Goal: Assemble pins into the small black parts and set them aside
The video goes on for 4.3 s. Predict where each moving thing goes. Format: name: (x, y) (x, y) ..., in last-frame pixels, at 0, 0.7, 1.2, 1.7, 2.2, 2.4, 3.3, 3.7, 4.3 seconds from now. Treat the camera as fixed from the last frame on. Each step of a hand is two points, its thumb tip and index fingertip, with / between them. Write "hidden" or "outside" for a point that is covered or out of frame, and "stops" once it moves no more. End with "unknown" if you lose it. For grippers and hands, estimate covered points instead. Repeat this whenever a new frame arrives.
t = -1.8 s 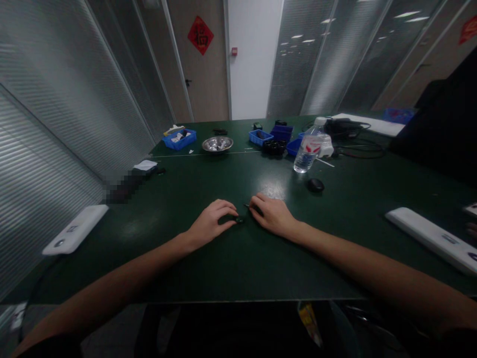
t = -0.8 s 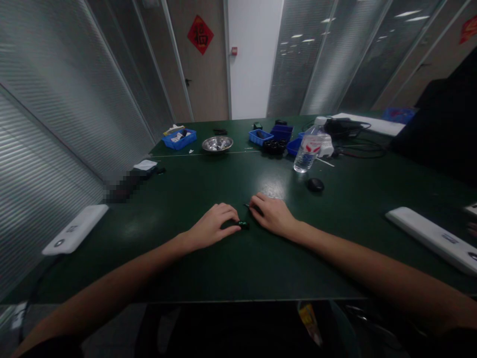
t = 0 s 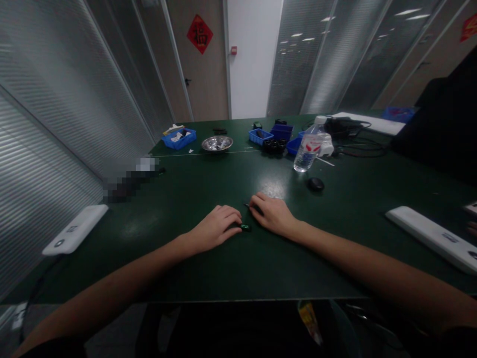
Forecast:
small black plastic part: (245, 228) (245, 228) (236, 213) (238, 215) (239, 217) stops
black-handled tool with thin metal tip: (251, 208) (251, 208) (252, 209) (250, 214) (251, 217) (251, 217) (250, 223) (251, 221) (251, 218)
tiny green circuit board: (244, 226) (245, 226) (236, 212) hidden hidden hidden hidden hidden hidden
left hand: (241, 229)/(243, 226) (240, 231)/(243, 226) (233, 217)/(235, 211) (234, 217)/(239, 213) (235, 221)/(240, 216) (235, 221)/(240, 215) (236, 225)/(245, 218) stops
right hand: (253, 209)/(252, 207) (252, 209)/(252, 207) (252, 211)/(250, 208) (250, 218)/(247, 215) (250, 221)/(246, 218) (250, 221)/(246, 218) (248, 226)/(244, 223) (247, 223)/(245, 221) (248, 219)/(247, 217)

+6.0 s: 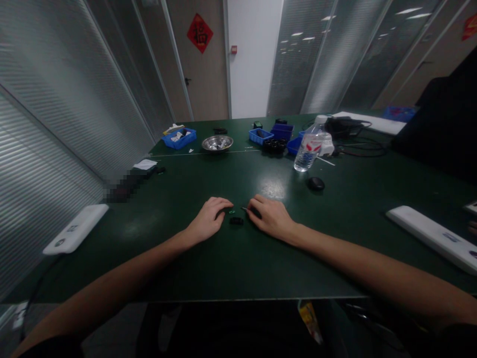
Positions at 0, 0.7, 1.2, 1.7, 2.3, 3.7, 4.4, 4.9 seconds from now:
left hand: (224, 213)/(235, 207) (237, 224)/(245, 212) (236, 223)/(241, 219) (236, 225)/(240, 222) (234, 224)/(241, 220) (233, 222)/(242, 215) (233, 221)/(241, 218) (232, 218)/(239, 213)

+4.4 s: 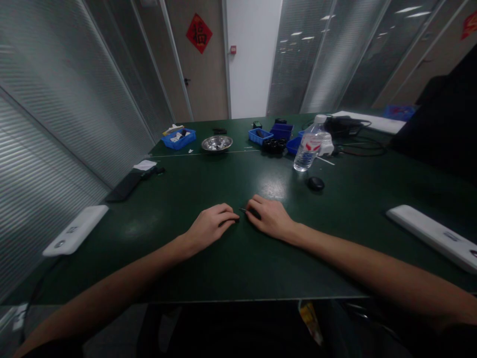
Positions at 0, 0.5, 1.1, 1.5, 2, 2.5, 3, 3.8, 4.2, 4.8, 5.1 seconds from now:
small black plastic part: (236, 220) (236, 217) (236, 216) (236, 216) (225, 213) (153, 190) (143, 190) (141, 191) hidden hidden hidden
left hand: (233, 222)/(241, 219) (232, 219)/(239, 214) (232, 218)/(238, 212) (233, 218)/(238, 212) (222, 213)/(226, 208) (153, 193)/(151, 188) (143, 193)/(139, 190) (139, 191)/(138, 189) (138, 190)/(139, 189) (146, 193)/(141, 198) (147, 191)/(141, 197)

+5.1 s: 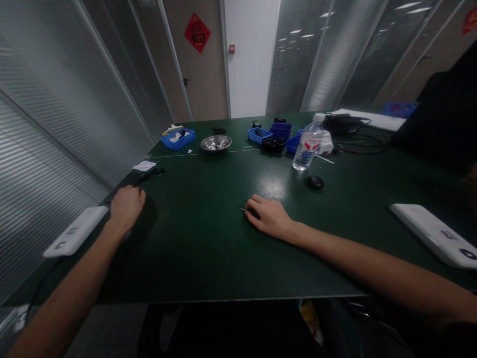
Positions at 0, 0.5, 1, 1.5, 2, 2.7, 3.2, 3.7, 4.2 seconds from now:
small black plastic part: hidden hidden hidden hidden hidden (197, 203) (240, 218) stops
left hand: (146, 192)/(140, 198) (140, 193)/(139, 195) (141, 192)/(141, 193) (140, 192)/(139, 194) (140, 192)/(139, 195) (192, 206)/(197, 205) (231, 224)/(241, 220) (235, 222)/(237, 215) (233, 220)/(235, 214)

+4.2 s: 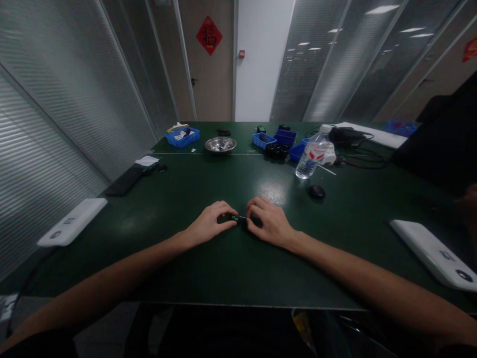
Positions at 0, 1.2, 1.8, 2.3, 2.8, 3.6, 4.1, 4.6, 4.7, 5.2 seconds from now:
black-handled tool with thin metal tip: (250, 219) (251, 219) (252, 219) (253, 219) (251, 221) (247, 225) (247, 225) (247, 230) stops
small black plastic part: (240, 221) (234, 220) (234, 220) (232, 219) (231, 219) (230, 225) (230, 224) (233, 230) (234, 228) (238, 229)
right hand: (249, 221)/(250, 220) (250, 221)/(249, 220) (250, 221)/(250, 220) (251, 222)/(251, 220) (249, 223)/(248, 222) (246, 228)/(245, 227) (245, 228)/(244, 226) (246, 233)/(243, 231) stops

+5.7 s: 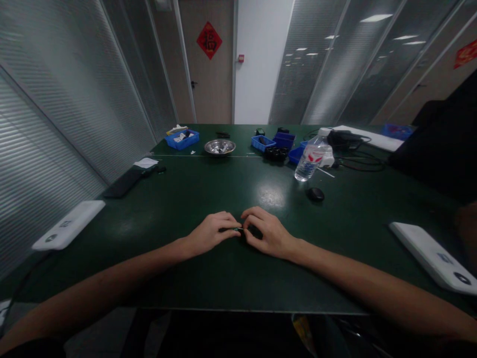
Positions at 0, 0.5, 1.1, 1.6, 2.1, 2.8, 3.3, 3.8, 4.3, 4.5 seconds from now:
black-handled tool with thin metal tip: (250, 230) (251, 225) (252, 225) (251, 222) stops
small black plastic part: (239, 231) (240, 226) (236, 227) (236, 227) (236, 227) (230, 221) (172, 190) (147, 188) (138, 187) (138, 186)
tiny green circuit board: hidden hidden (225, 227) (225, 227) (227, 214) hidden hidden hidden hidden hidden
left hand: (240, 235)/(246, 231) (238, 228)/(242, 222) (228, 234)/(238, 216) (220, 216)/(229, 210) (226, 216)/(228, 215) (232, 224)/(238, 220) (172, 194)/(174, 189) (145, 190)/(146, 187) (137, 187)/(137, 186) (136, 188)/(137, 186)
right hand: (247, 233)/(246, 232) (249, 227)/(248, 226) (250, 227)/(249, 226) stops

